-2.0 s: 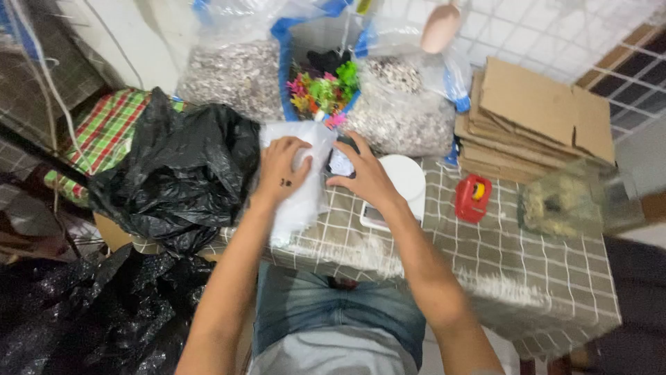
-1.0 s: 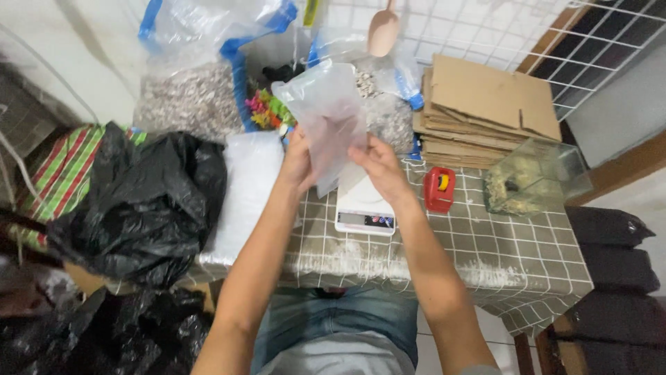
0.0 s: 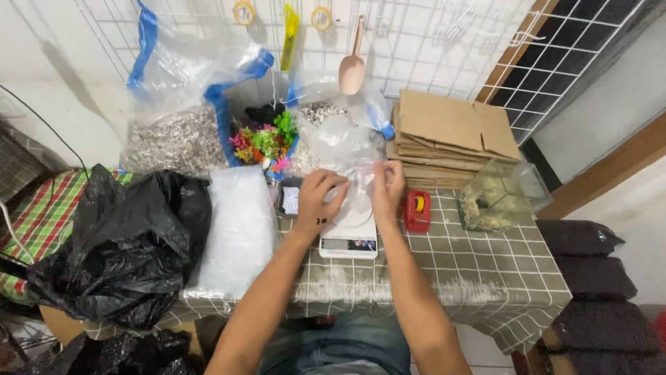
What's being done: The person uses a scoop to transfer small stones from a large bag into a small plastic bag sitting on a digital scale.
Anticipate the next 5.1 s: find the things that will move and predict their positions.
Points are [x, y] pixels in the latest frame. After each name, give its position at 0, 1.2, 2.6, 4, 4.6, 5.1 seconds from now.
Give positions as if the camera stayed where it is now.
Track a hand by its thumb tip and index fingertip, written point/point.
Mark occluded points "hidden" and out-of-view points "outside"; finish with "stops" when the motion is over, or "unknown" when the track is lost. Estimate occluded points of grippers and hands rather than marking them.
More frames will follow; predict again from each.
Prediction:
small clear plastic bag: [350, 167] [347, 195] [333, 179] [339, 179] [345, 187] [326, 191]
left hand: [349, 183]/[347, 181] [347, 185]/[352, 176] [321, 177]/[320, 164] [331, 173]/[330, 164] [343, 193]/[343, 173] [323, 179]/[322, 169]
right hand: [374, 163]/[375, 169] [373, 176]/[354, 174] [346, 172]/[346, 172] [347, 171]/[349, 166] [354, 173]/[350, 176] [331, 186]/[331, 182]

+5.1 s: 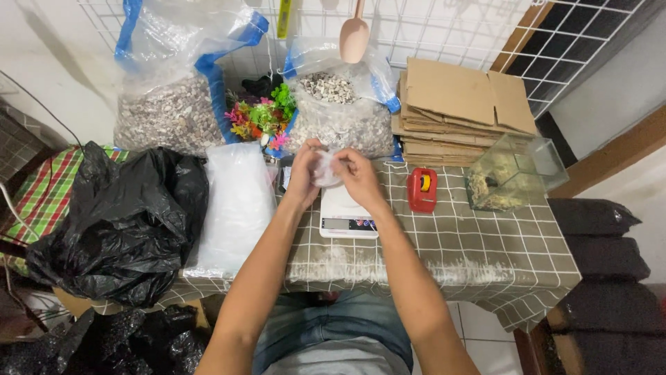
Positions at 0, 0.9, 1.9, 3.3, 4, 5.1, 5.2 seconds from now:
small clear plastic bag: [327, 168] [334, 165] [342, 168] [341, 164] [341, 136] [308, 89] [308, 82]
pale pink plastic scoop: [355, 36] [355, 36] [355, 36] [355, 36] [355, 36] [361, 17] [365, 24]
left hand: [323, 154]/[322, 144] [326, 159]/[319, 145] [334, 157]/[341, 154] [332, 165]/[342, 157] [323, 142]/[334, 139] [298, 96]/[300, 87] [290, 91]/[300, 83]
right hand: [332, 162]/[332, 157] [345, 154]/[350, 145] [352, 159]/[343, 160] [343, 161]/[342, 158] [359, 137]/[358, 133] [337, 25]/outside [341, 34]/outside

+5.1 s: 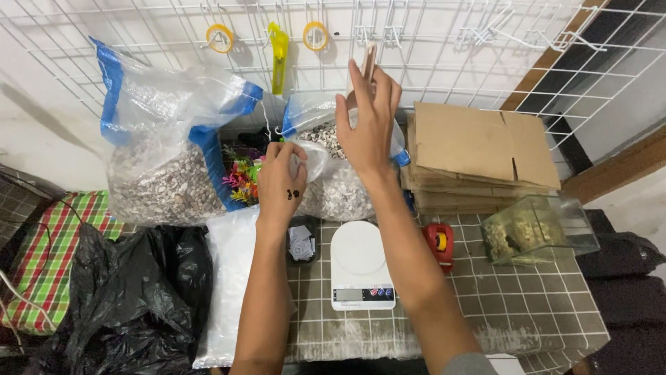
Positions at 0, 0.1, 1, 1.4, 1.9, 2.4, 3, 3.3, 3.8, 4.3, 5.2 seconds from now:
small clear plastic bag: [310, 159] [310, 155] [309, 142] [310, 142] [311, 140] [327, 149] [318, 148] [322, 144] [307, 145] [311, 148] [316, 151]
pale pink plastic scoop: [364, 81] [369, 92] [363, 150] [356, 150] [362, 140] [363, 132] [337, 140] [356, 134] [352, 148] [353, 144] [340, 142]
left hand: [300, 168]/[302, 159] [291, 167]/[302, 158] [316, 151]/[303, 137] [301, 141]/[302, 138] [313, 147]/[303, 134] [320, 154]/[323, 141] [322, 155]/[321, 139] [313, 154]/[313, 137] [290, 153]/[298, 137] [303, 151]/[302, 139] [328, 156]/[318, 138]
right hand: [339, 95]/[350, 62] [344, 106]/[357, 75] [373, 136]/[376, 137] [365, 134]/[363, 142] [395, 126]/[374, 134] [395, 123]/[379, 128] [339, 148]/[334, 140] [355, 140]/[355, 130] [361, 143]/[356, 147] [371, 139]/[365, 145] [358, 139]/[354, 142]

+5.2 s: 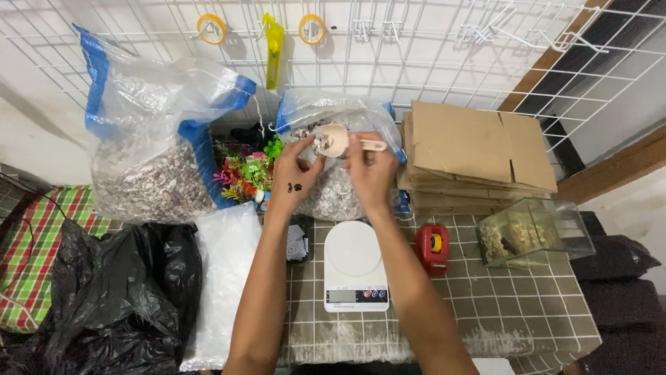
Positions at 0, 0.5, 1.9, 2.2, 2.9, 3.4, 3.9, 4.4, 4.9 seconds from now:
pale pink plastic scoop: [336, 141] [355, 140] [328, 145] [354, 144] [352, 144] [341, 138] [351, 141] [342, 147] [353, 141]
left hand: [323, 155]/[314, 137] [305, 155]/[299, 136] [310, 155]/[305, 135] stops
right hand: [354, 139]/[350, 141] [363, 137]/[361, 140] [334, 152]/[332, 145] [355, 140]/[355, 143] [373, 140]/[362, 153] [365, 137]/[358, 139] [361, 141]/[359, 142] [343, 153]/[338, 146] [375, 139]/[370, 141]

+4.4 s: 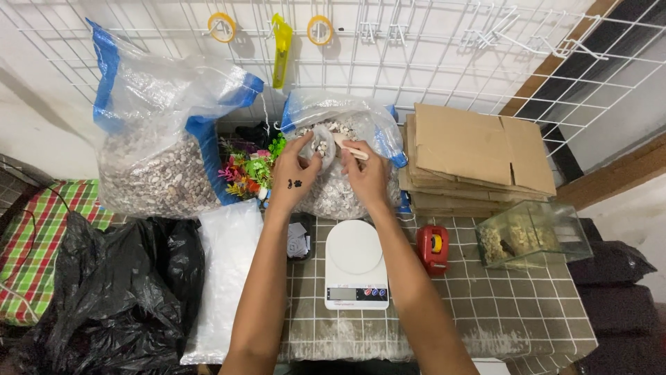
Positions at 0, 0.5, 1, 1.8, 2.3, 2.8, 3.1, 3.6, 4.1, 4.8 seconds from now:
pale pink plastic scoop: [347, 146] [357, 140] [356, 131] [361, 143] [350, 148] [356, 139] [359, 129] [356, 139] [350, 141] [342, 140]
left hand: [317, 154]/[311, 133] [317, 154]/[312, 132] [323, 154]/[316, 131] [299, 153]/[299, 132] [309, 153]/[304, 129] [314, 156]/[308, 134] stops
right hand: [347, 152]/[343, 145] [378, 139]/[374, 141] [380, 131]/[380, 135] [372, 138]/[366, 150] [350, 147]/[347, 153] [377, 140]/[369, 144] [383, 133]/[377, 136] [364, 138]/[360, 139] [362, 142]/[357, 140] [344, 143]/[343, 138]

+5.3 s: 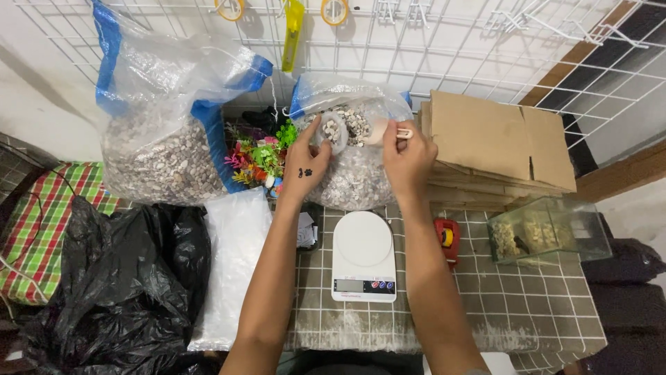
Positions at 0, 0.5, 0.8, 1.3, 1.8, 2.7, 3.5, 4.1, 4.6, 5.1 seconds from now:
small clear plastic bag: [332, 131] [333, 133] [332, 133] [333, 133] [333, 133] [333, 132] [320, 126] [325, 126] [308, 132] [320, 135]
pale pink plastic scoop: [381, 131] [370, 127] [373, 120] [361, 118] [363, 135] [368, 121] [370, 135] [377, 130] [340, 124] [362, 140]
left hand: [327, 143]/[320, 118] [326, 143]/[320, 119] [327, 142]/[320, 118] [327, 143]/[322, 117] [326, 143]/[320, 118] [328, 142]/[321, 116] [309, 139]/[304, 106] [329, 136]/[326, 121] [292, 124]/[294, 110] [305, 137]/[306, 125]
right hand: [387, 125]/[386, 138] [388, 128]/[379, 129] [402, 124]/[390, 124] [361, 133]/[357, 125] [375, 132]/[368, 133] [397, 122]/[387, 124] [376, 133]/[374, 136] [382, 127]/[383, 127] [347, 145]/[342, 131] [370, 147]/[364, 143]

